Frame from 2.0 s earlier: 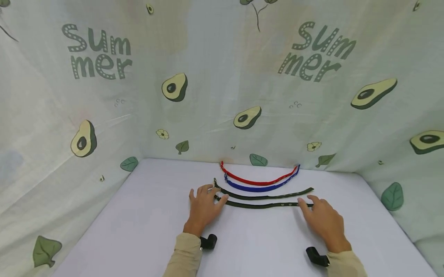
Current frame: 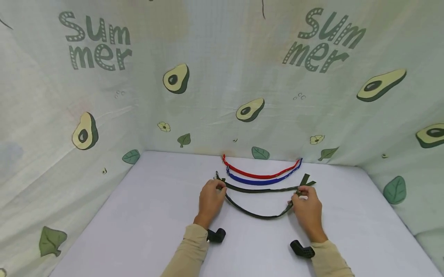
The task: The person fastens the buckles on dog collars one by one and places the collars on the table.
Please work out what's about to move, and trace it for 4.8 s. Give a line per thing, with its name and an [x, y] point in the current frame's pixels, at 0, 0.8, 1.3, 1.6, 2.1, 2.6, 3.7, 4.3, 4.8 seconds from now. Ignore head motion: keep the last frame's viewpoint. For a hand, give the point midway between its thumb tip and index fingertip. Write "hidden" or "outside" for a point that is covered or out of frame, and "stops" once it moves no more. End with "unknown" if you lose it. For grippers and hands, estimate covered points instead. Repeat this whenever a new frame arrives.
dark green dog collar: [264, 218] [260, 223] [259, 228] [258, 232] [257, 235] [260, 231] [262, 229] [261, 231] [260, 226]
left hand: [226, 191] [227, 181] [229, 180] [230, 180] [235, 183] [246, 186] [257, 191] [260, 194] [252, 187]
right hand: [301, 193] [293, 189] [288, 186] [285, 189] [273, 195] [267, 198] [264, 196] [260, 200] [262, 201]

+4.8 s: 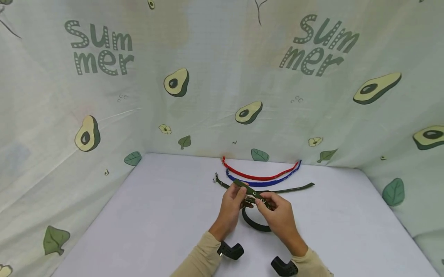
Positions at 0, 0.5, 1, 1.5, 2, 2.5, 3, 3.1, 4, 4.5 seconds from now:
left hand: [249, 188] [259, 196] [260, 195] [261, 196] [260, 197] [260, 196] [261, 196] [260, 196] [253, 191] [249, 188]
right hand: [259, 202] [268, 193] [273, 188] [273, 190] [276, 196] [273, 196] [271, 198] [269, 197] [263, 199] [262, 199]

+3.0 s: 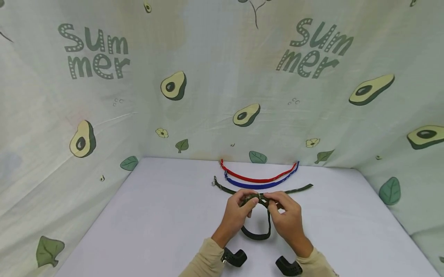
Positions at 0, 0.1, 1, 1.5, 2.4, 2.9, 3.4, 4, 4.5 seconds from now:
left hand: [260, 199] [260, 198] [253, 194] [249, 191] [263, 202] [264, 201] [264, 203] [261, 203] [259, 201]
right hand: [271, 200] [269, 199] [263, 202] [261, 202] [268, 197] [269, 196] [268, 198] [263, 203] [269, 200]

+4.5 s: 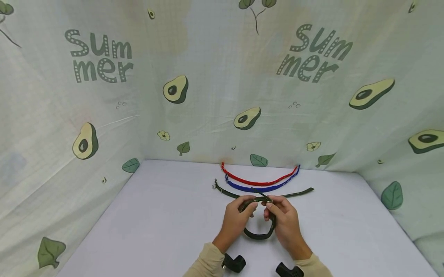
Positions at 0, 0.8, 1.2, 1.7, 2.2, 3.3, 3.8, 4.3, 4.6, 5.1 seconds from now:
left hand: [260, 204] [257, 203] [258, 204] [259, 204] [258, 203] [259, 205] [259, 205] [254, 200] [250, 200] [254, 202]

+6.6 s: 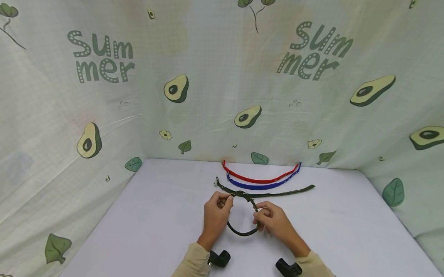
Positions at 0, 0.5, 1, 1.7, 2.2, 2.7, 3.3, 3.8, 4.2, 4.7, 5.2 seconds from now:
dark green dog collar: [242, 234] [236, 233] [229, 230] [214, 226] [209, 228] [207, 228] [208, 229] [196, 211] stops
left hand: [233, 200] [227, 200] [218, 201] [205, 200] [199, 203] [197, 203] [198, 206] [196, 204] [205, 195] [226, 194] [231, 190]
right hand: [256, 213] [253, 214] [244, 211] [229, 209] [222, 211] [221, 213] [225, 213] [226, 211] [252, 201] [296, 195] [298, 195]

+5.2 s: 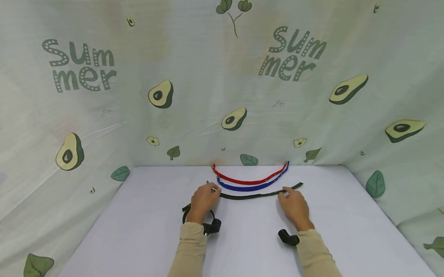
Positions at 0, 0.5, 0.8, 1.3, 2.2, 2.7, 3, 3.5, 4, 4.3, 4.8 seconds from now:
dark green dog collar: [253, 196] [255, 196] [254, 196] [252, 199] [251, 211] [250, 212] [249, 211] [249, 208] [249, 208] [248, 210] [248, 217]
left hand: [220, 193] [225, 195] [224, 195] [224, 199] [221, 200] [217, 197] [215, 192] [214, 183] [212, 180] [214, 179] [220, 178]

